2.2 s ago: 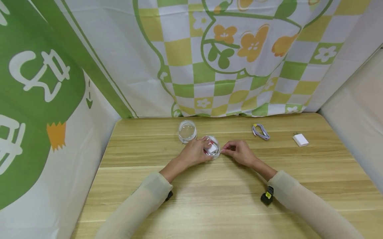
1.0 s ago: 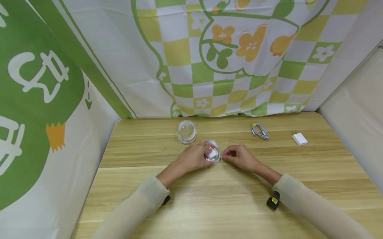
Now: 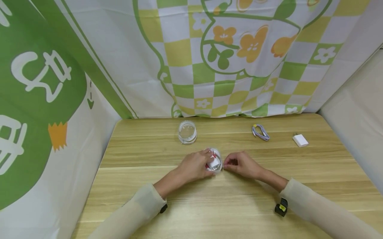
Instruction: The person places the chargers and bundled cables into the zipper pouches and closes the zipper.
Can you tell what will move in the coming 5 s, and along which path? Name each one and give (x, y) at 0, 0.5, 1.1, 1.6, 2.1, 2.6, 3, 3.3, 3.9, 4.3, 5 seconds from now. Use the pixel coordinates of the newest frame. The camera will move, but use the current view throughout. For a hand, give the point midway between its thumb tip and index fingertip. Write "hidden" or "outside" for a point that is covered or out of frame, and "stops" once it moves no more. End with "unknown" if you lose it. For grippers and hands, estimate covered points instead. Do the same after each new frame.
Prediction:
left hand: (209, 166) (209, 167) (207, 150) (192, 130) (186, 124) (186, 126) (185, 126) (185, 127) (184, 127) stops
right hand: (218, 166) (219, 165) (230, 150) (240, 139) (247, 133) (251, 131) (252, 131) (251, 131) (251, 129) (250, 129) (247, 128)

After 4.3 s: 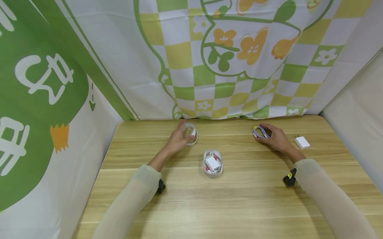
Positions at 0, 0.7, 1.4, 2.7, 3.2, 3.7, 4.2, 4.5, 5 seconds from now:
bundled lavender cable with yellow tie: (261, 133) (257, 131) (244, 130) (224, 127) (218, 126) (213, 127) (209, 127) (204, 129) (200, 132)
right hand: (251, 131) (248, 130) (235, 130) (216, 126) (211, 126) (206, 125) (202, 126) (198, 128) (193, 131)

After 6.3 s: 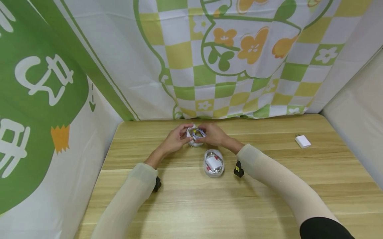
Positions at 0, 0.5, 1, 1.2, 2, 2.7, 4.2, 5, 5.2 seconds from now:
right hand: (191, 136) (191, 135) (198, 137) (198, 137) (193, 138) (194, 137) (196, 140) stops

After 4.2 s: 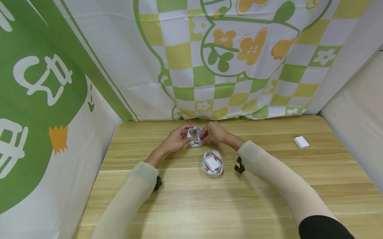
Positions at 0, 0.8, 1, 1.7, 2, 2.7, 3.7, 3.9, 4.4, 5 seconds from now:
right hand: (196, 140) (195, 142) (195, 142) (198, 137) (201, 136) (209, 135) (228, 134) (232, 134) (242, 134) (258, 136)

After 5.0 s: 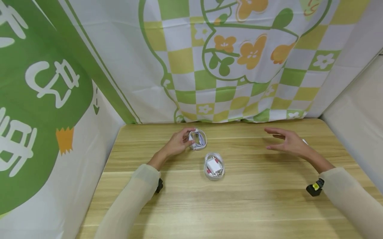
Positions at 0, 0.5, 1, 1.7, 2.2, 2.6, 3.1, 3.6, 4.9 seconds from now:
right hand: (259, 138) (270, 141) (281, 142) (292, 142) (292, 142) (293, 143) (291, 143) (291, 144) (288, 141)

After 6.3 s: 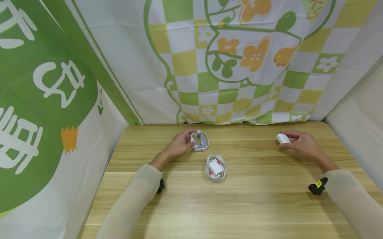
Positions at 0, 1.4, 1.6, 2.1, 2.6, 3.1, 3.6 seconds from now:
white charger: (283, 139) (270, 137) (268, 137) (263, 137) (259, 137) (254, 137) (249, 137)
right hand: (272, 139) (260, 138) (258, 137) (253, 137) (248, 138) (245, 137) (239, 137)

